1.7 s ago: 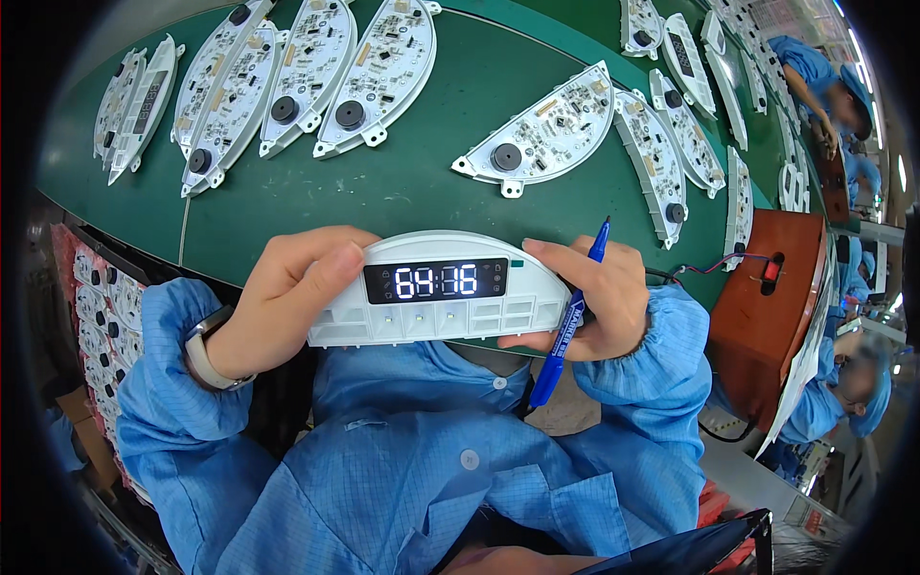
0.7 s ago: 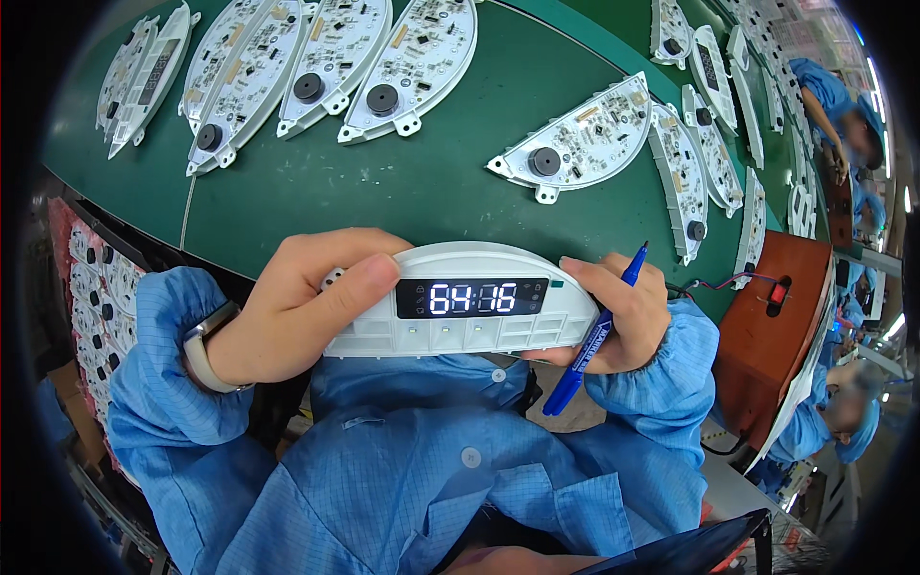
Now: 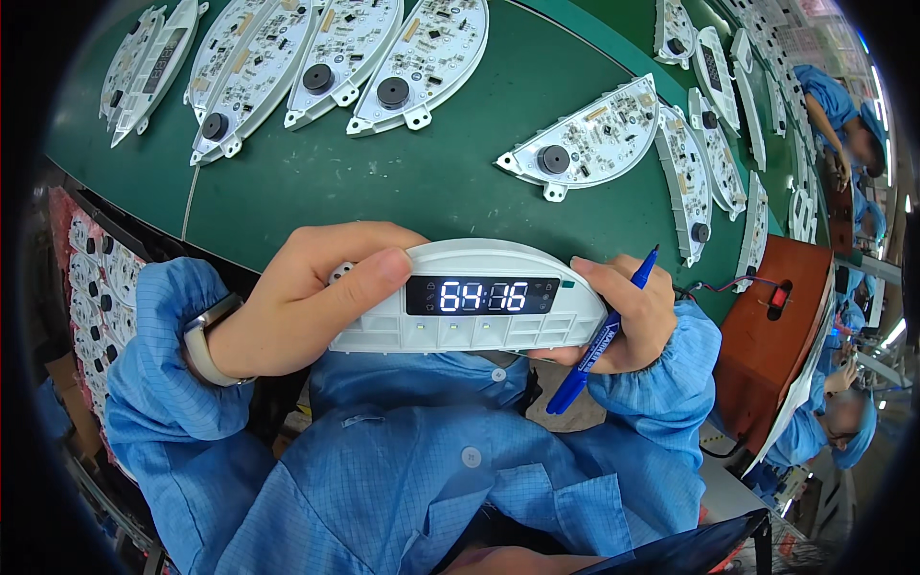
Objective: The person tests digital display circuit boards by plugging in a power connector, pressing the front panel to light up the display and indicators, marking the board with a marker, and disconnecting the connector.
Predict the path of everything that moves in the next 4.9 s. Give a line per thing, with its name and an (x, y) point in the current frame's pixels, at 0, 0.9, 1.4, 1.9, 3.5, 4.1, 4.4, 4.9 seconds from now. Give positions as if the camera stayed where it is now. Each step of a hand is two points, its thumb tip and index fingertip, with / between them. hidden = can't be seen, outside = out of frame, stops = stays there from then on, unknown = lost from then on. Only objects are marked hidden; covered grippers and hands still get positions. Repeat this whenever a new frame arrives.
white digital display board: (471, 299) (472, 285) (472, 287) (470, 266) (470, 233) stops
blue marker pen: (605, 332) (602, 323) (600, 326) (593, 308) (588, 282) stops
left hand: (396, 261)/(431, 267) (400, 243)/(425, 255) (398, 242)/(426, 254) (403, 217)/(430, 230) (408, 177)/(436, 194) (408, 179)/(436, 195) (408, 179)/(436, 195) (412, 185)/(433, 198)
right hand: (535, 347)/(572, 260) (532, 335)/(576, 250) (536, 339)/(572, 253) (526, 318)/(568, 236) (534, 290)/(567, 203) (533, 292)/(566, 207) stops

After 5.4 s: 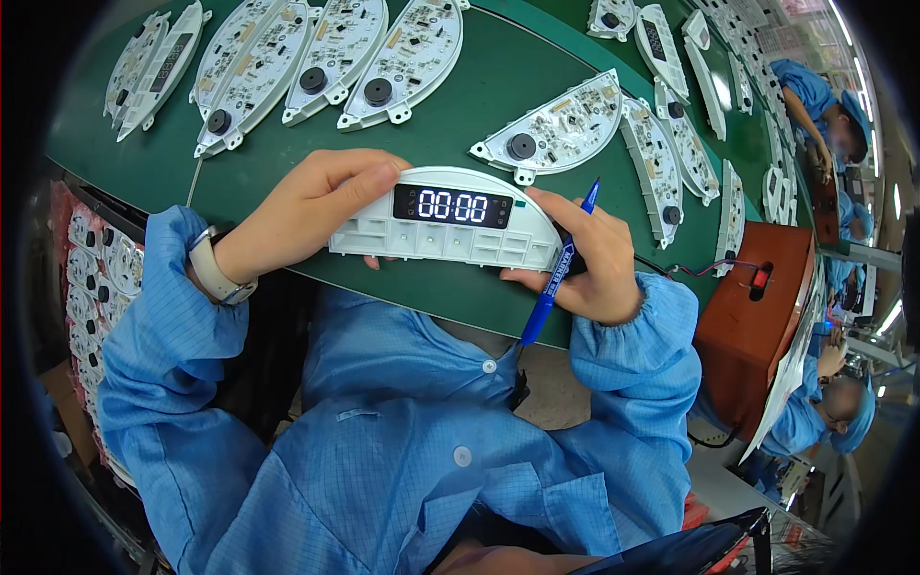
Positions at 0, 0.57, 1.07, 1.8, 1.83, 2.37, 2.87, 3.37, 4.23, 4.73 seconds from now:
blue marker pen: (561, 264) (559, 265) (556, 268) (733, 211) (749, 224) (783, 250) (785, 257) (787, 258) (787, 256) (770, 258)
left hand: (392, 170)/(415, 189) (391, 170)/(414, 190) (388, 170)/(407, 192) (374, 156)/(400, 173) (373, 157)/(399, 174) (381, 162)/(407, 177) (394, 163)/(418, 181) (390, 160)/(414, 176) (388, 162)/(411, 177) (396, 165)/(421, 180)
right hand: (511, 278)/(533, 193) (510, 279)/(533, 191) (508, 283)/(530, 194) (729, 203)/(750, 200) (746, 211)/(769, 216) (776, 254)/(794, 246) (780, 257)/(791, 252) stops

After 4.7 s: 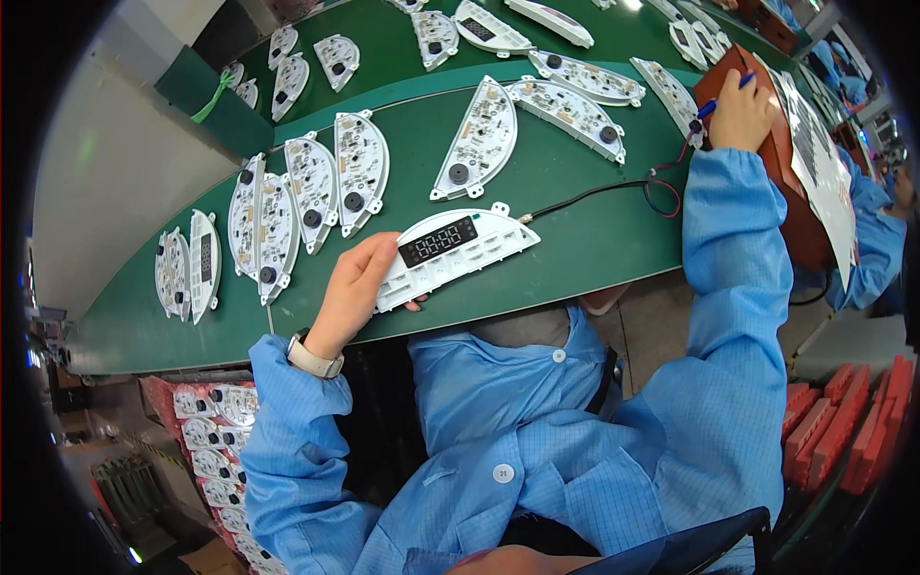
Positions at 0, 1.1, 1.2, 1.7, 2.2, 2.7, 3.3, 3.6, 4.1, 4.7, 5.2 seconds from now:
blue marker pen: (726, 95) (516, 229) (516, 229) (517, 226) (517, 224) (709, 258) (754, 289) (763, 287) (772, 296) stops
right hand: (732, 91)/(735, 80) (505, 274)/(464, 211) (503, 265)/(462, 208) (498, 263)/(466, 201) (500, 272)/(463, 198) (716, 409)/(709, 259) (805, 220)/(806, 191) (806, 162)/(801, 132) (818, 163)/(813, 139) (819, 167)/(811, 146) (825, 172)/(816, 152)

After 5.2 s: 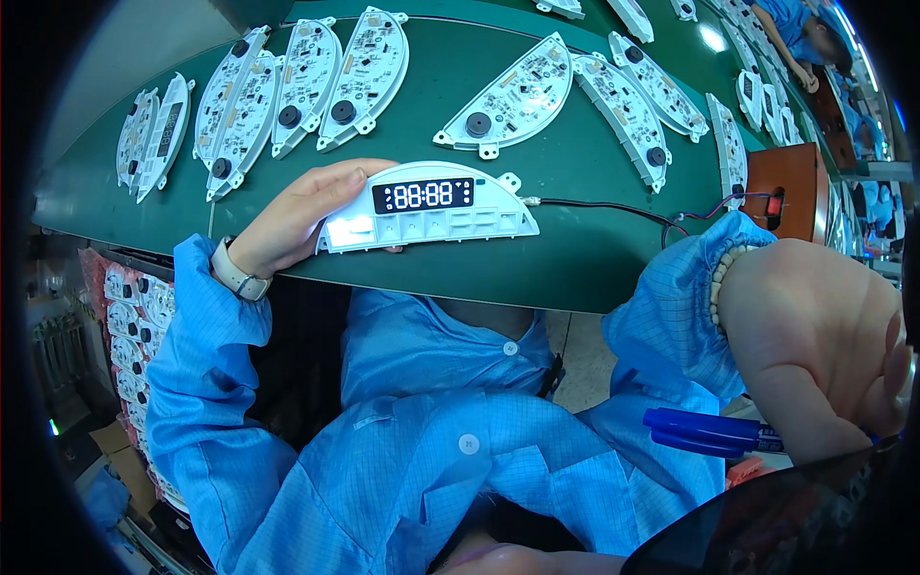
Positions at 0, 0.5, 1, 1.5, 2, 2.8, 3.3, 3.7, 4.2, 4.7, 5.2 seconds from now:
blue marker pen: (755, 437) (755, 436) (754, 438) (753, 438) (754, 441) (755, 444) (751, 453) (751, 455) (748, 455) (764, 496) (772, 514)
right hand: (861, 356)/(867, 338) (857, 362)/(859, 342) (854, 375)/(854, 355) (853, 377)/(851, 354) (863, 410)/(861, 387) (848, 394)/(843, 364) (846, 404)/(839, 374) (838, 411)/(828, 375) (831, 429)/(821, 392) (783, 523)/(780, 481) outside/(734, 524)

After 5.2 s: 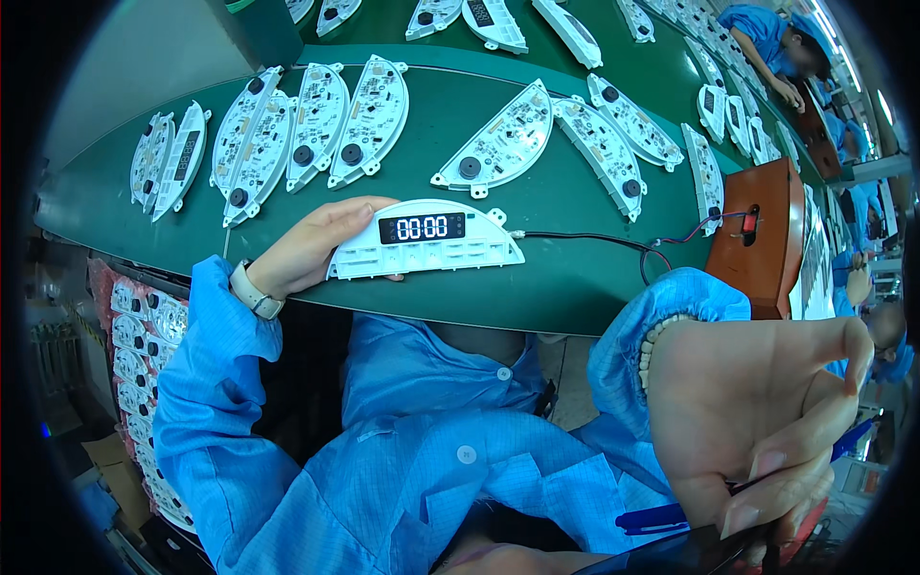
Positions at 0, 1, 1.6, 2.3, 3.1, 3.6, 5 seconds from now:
blue marker pen: (750, 489) (756, 193) (765, 187) (761, 182) (759, 180) (746, 152) (517, 243)
right hand: (730, 556)/(712, 500) (759, 193)/(779, 189) (763, 187)/(779, 177) (756, 185)/(768, 174) (755, 184)/(767, 175) (750, 145)/(763, 149) (479, 272)/(469, 197)

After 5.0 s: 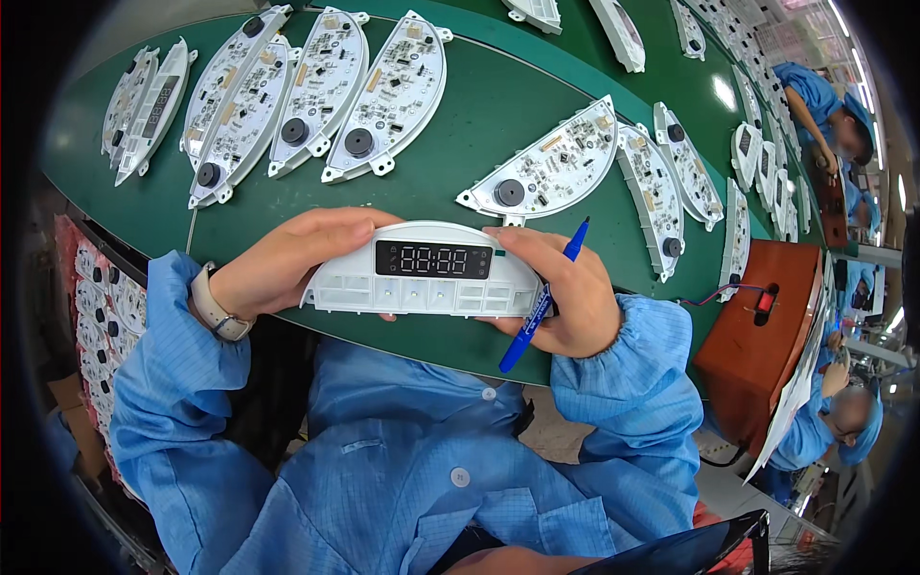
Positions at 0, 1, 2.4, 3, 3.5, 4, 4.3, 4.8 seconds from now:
left hand: (370, 223)/(409, 233) (369, 223)/(407, 231) (372, 219)/(414, 223) (367, 211)/(410, 213) stops
right hand: (492, 312)/(505, 235) (493, 310)/(504, 236) (495, 308)/(506, 229) (491, 304)/(513, 214) (492, 305)/(508, 219) unknown

